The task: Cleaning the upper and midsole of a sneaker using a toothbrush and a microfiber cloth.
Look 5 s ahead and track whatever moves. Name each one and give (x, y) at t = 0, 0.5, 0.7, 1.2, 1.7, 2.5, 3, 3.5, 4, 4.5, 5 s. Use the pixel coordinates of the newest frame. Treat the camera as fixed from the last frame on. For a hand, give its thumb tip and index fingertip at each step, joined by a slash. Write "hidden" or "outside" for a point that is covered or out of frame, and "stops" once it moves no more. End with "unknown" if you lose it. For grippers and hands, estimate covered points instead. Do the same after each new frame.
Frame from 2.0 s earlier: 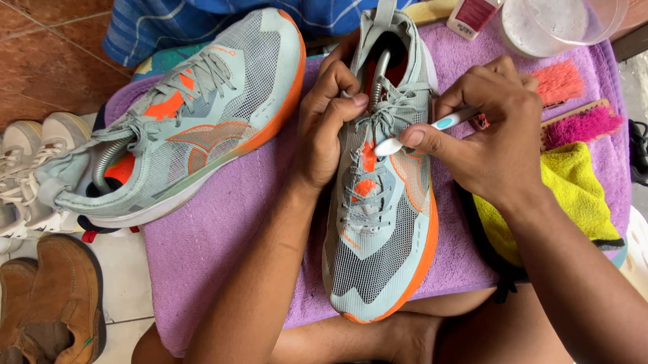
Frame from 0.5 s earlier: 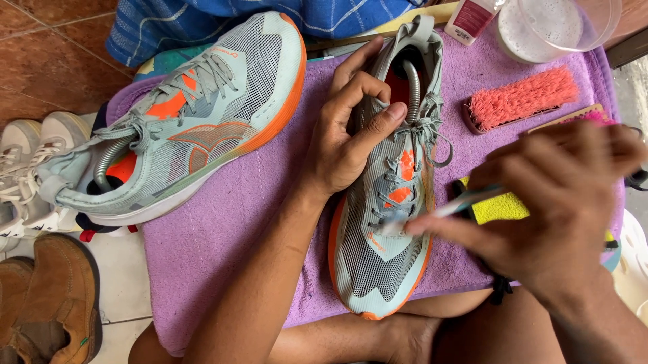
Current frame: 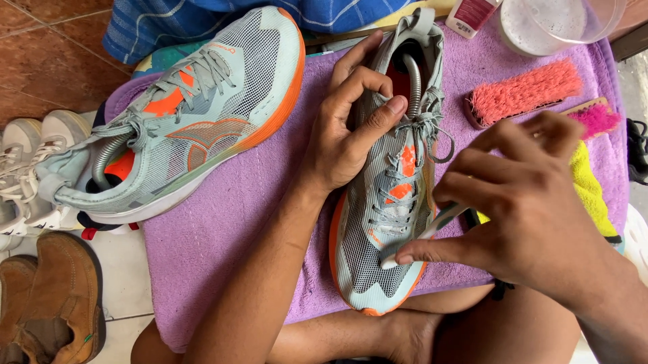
white and teal toothbrush: (441, 219) (450, 221) (456, 215) (445, 226) (431, 210) (444, 108) (471, 117) (451, 201) (464, 187) (464, 183) (463, 175)
left hand: (401, 112)/(390, 109) (402, 111)/(391, 109) (404, 113)/(392, 110) (403, 112)/(391, 109) (403, 111)/(393, 108) (349, 102)/(387, 104) (359, 105)/(388, 107) (363, 109)/(387, 108) (364, 108)/(384, 109) stops
right hand: (399, 244)/(450, 200) (405, 253)/(451, 211) (404, 252)/(455, 212) (405, 252)/(452, 212) (388, 221)/(449, 186) (404, 132)/(471, 105) (424, 154)/(491, 118) (419, 227)/(450, 197) (426, 222)/(459, 192) (432, 208)/(461, 184) (432, 195)/(455, 177)

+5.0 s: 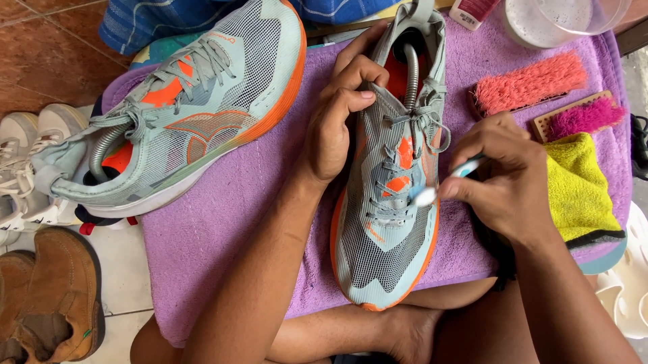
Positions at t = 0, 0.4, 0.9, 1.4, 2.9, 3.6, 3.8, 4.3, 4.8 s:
gray and orange sneaker: (394, 164) (392, 164) (395, 164) (393, 154) (375, 134) (415, 127) (409, 131) (421, 133) (415, 133)
white and teal toothbrush: (463, 170) (470, 155) (485, 153) (507, 151) (557, 163) (557, 156) (518, 158) (493, 153) (495, 140)
left hand: (365, 98)/(384, 106) (363, 102)/(384, 104) (372, 101)/(392, 99) (373, 91)/(391, 81) (352, 86)/(324, 104) (328, 136)/(310, 153) (359, 148)/(335, 162) (344, 204)/(349, 177) (339, 197)/(334, 189)
right hand: (432, 189)/(455, 172) (437, 166)/(464, 157) (480, 156)/(474, 154) (549, 136)/(487, 149) (615, 205)/(552, 156) (610, 196)/(533, 148) (559, 172)/(503, 154) (498, 154)/(488, 151) (513, 142)/(493, 141)

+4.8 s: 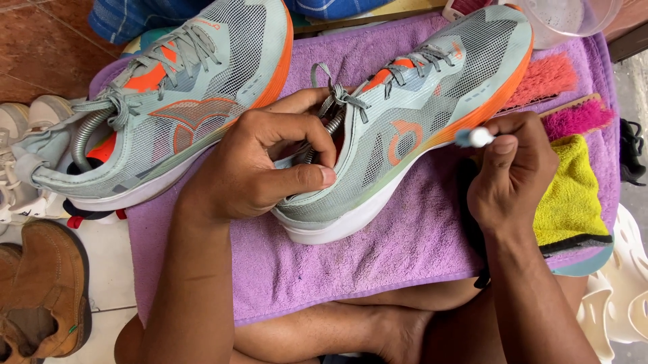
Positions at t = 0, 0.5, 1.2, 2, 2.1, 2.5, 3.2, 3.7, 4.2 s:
gray and orange sneaker: (407, 123) (403, 118) (403, 116) (392, 124) (392, 121) (390, 120) (392, 123) (398, 129) (397, 125)
white and teal toothbrush: (488, 136) (622, 26) (628, 17) (575, 47) (546, 62) (580, 68) (413, 167) (375, 194) (420, 159)
left hand: (330, 185)/(326, 178) (316, 165)/(313, 164) (314, 188)/(327, 158) (292, 201)/(323, 157) (289, 200)/(320, 156) (290, 194)/(313, 164) (309, 198)/(316, 183) (307, 191)/(318, 177) (311, 186)/(315, 177)
right hand: (505, 137)/(487, 138) outside (646, 30)/(637, 23) (571, 99)/(583, 64) (561, 104)/(573, 71) (560, 110)/(583, 79) (382, 174)/(404, 160) (345, 205)/(377, 189) (374, 186)/(406, 158)

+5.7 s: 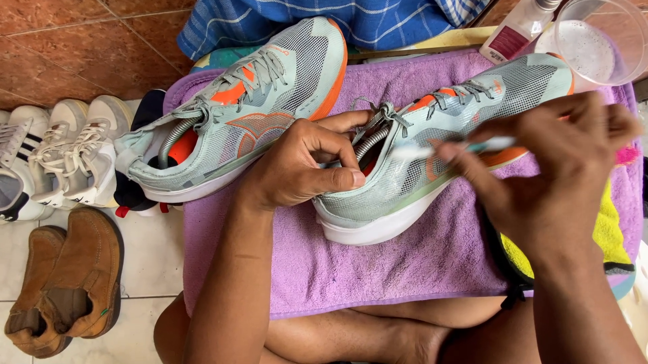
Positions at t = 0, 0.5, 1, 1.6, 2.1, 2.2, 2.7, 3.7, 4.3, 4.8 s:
white and teal toothbrush: (474, 148) (460, 188) (455, 200) (442, 202) (430, 190) (415, 203) (401, 202) (444, 188) (487, 190) (495, 181)
right hand: (430, 161)/(464, 148) (423, 197)/(454, 190) (423, 202)/(453, 198) (407, 212)/(431, 204) (396, 194)/(423, 191) (390, 201)/(416, 194) (373, 193)/(410, 193) (421, 192)/(452, 183) (456, 190)/(482, 185) (464, 181)/(497, 176)

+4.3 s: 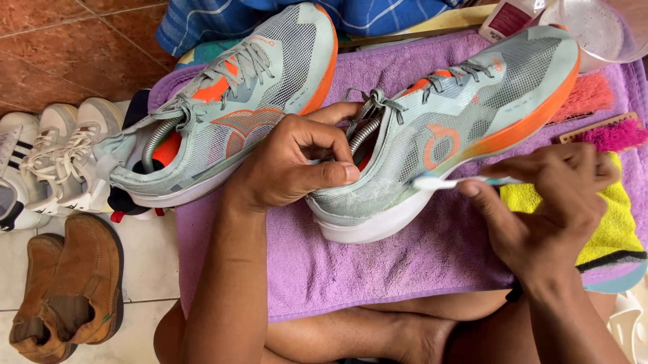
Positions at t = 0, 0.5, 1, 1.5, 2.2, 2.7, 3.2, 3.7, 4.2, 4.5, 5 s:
white and teal toothbrush: (488, 182) (498, 172) (497, 156) (499, 158) (516, 170) (517, 170) (503, 162) (503, 164) (504, 159) (508, 156) (501, 163)
right hand: (455, 183)/(483, 177) (463, 173)/(498, 166) (456, 158)/(497, 150) (463, 157)/(498, 145) (483, 164)/(513, 160) (474, 167)/(503, 164) (471, 165)/(498, 156) (471, 164)/(500, 159) (471, 159)/(507, 152) (463, 159)/(494, 153) (463, 165)/(497, 154)

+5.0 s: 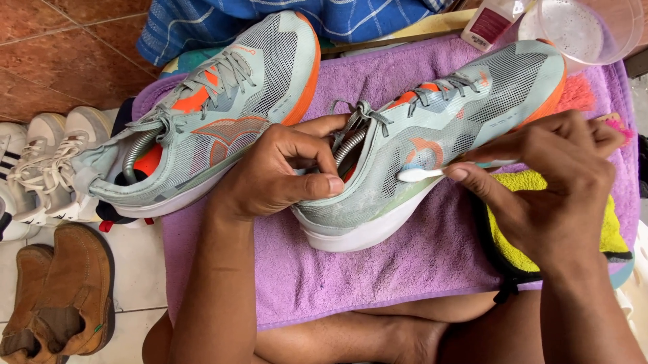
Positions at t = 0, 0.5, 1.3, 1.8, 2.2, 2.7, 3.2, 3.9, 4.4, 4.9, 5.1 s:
gray and orange sneaker: (426, 140) (423, 139) (424, 134) (427, 132) (427, 139) (431, 147) (427, 138) (429, 141) (432, 145) (429, 124) (432, 141)
white and teal toothbrush: (476, 167) (510, 138) (507, 149) (460, 196) (454, 212) (428, 233) stops
yellow microfiber cloth: (532, 214) (532, 214) (532, 214) (532, 214) (532, 214) (532, 214) (543, 215) (592, 184) (371, 242) (407, 199) (372, 232)
left hand: (335, 193)/(333, 187) (331, 192)/(325, 190) (326, 183)/(328, 181) (329, 177)/(328, 178) (331, 188)/(338, 180) (339, 225)/(350, 188) (323, 201)/(334, 179) (329, 197)/(335, 182) (331, 192)/(323, 187) (330, 175)/(336, 160) (325, 172)/(334, 159)
right hand: (446, 168)/(478, 157) (464, 139)/(504, 140) (459, 154)/(503, 152) (429, 201)/(454, 193) (425, 225)/(447, 213) (435, 246)/(421, 227) (522, 221)/(599, 190) (603, 208)/(595, 202) (358, 232)/(357, 199) (384, 197)/(397, 161) (345, 240)/(345, 213)

